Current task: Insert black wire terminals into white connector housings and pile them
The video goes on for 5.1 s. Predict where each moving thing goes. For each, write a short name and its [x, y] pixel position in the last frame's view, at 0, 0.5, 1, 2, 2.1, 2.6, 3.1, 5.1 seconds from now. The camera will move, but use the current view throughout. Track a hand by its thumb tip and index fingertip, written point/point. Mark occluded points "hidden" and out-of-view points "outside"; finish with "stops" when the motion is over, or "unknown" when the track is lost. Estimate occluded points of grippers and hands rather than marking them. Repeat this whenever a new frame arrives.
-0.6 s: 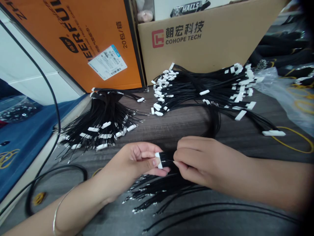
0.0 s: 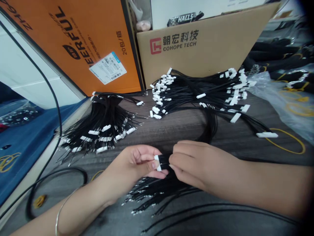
white connector with black wires: [160, 163] [160, 162] [163, 163] [161, 162] [161, 163] [162, 163] [162, 164] [116, 93]
bundle of loose black wires with metal terminals: [177, 186] [177, 186] [177, 186] [177, 186] [177, 186] [177, 186] [177, 186] [234, 189]
left hand: [165, 164]/[164, 160] [163, 163]/[164, 160] [164, 162]/[166, 161] [163, 163]/[165, 161] [163, 164]/[164, 161] [162, 162]/[164, 161] [163, 162]/[164, 162] [152, 213]/[175, 178]
right hand: [176, 170]/[182, 176] [175, 168]/[178, 173] [174, 166]/[176, 170] [175, 164]/[178, 170] [174, 164]/[178, 170] [174, 163]/[176, 169] [173, 164]/[175, 170] [50, 32]/[94, 35]

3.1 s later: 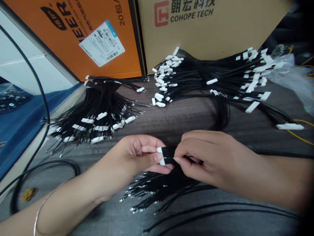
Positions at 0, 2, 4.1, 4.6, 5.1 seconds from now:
white connector with black wires: [163, 155] [111, 71] [130, 119] stops
bundle of loose black wires with metal terminals: [182, 184] [259, 189] [253, 195] [253, 190] [278, 198]
left hand: [168, 155]/[169, 154] [155, 213]/[181, 173] [168, 207]/[173, 149] outside/[105, 179] [106, 191]/[140, 162]

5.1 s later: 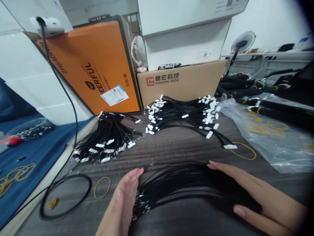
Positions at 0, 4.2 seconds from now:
bundle of loose black wires with metal terminals: [194, 182] [182, 200]
left hand: [116, 185]/[135, 172] [141, 160]/[140, 164]

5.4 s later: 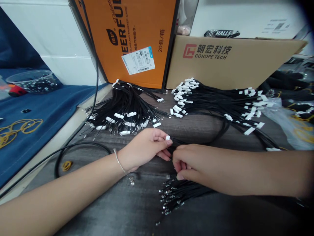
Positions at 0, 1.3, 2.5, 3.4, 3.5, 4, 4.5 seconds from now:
white connector with black wires: [169, 138] [169, 137] [176, 150] stops
left hand: [173, 142]/[172, 144] [174, 141]/[171, 141] [182, 152]/[178, 149] [180, 152]/[179, 149] stops
right hand: [179, 176]/[181, 177] [181, 162]/[182, 167] [193, 154]/[191, 160] [191, 155]/[190, 160] stops

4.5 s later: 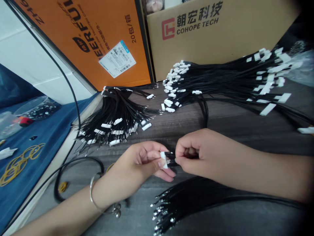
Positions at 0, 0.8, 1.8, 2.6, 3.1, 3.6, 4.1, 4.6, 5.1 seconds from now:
left hand: [169, 161]/[171, 155] [170, 161]/[171, 156] [172, 162]/[173, 159] [169, 160]/[171, 157] [169, 161]/[170, 157] [169, 160]/[170, 157] [169, 162]/[175, 162] [170, 161]/[171, 159] [169, 161]/[170, 156]
right hand: [183, 163]/[183, 169] [181, 162]/[181, 170] [177, 161]/[182, 170] [177, 168]/[181, 172] [179, 178]/[184, 184] unknown

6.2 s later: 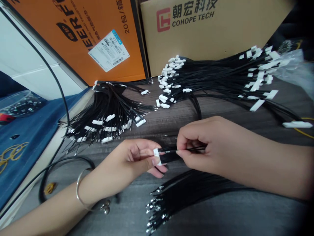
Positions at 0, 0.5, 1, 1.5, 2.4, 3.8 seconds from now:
left hand: [165, 159]/[166, 157] [164, 160]/[166, 155] [164, 160]/[166, 155] [165, 162]/[168, 162] [167, 161]/[168, 164] [165, 158]/[167, 159]
right hand: [187, 153]/[186, 160] [188, 152]/[189, 160] [185, 153]/[186, 160] [178, 155]/[182, 162] [171, 152]/[177, 160] [185, 152]/[181, 164]

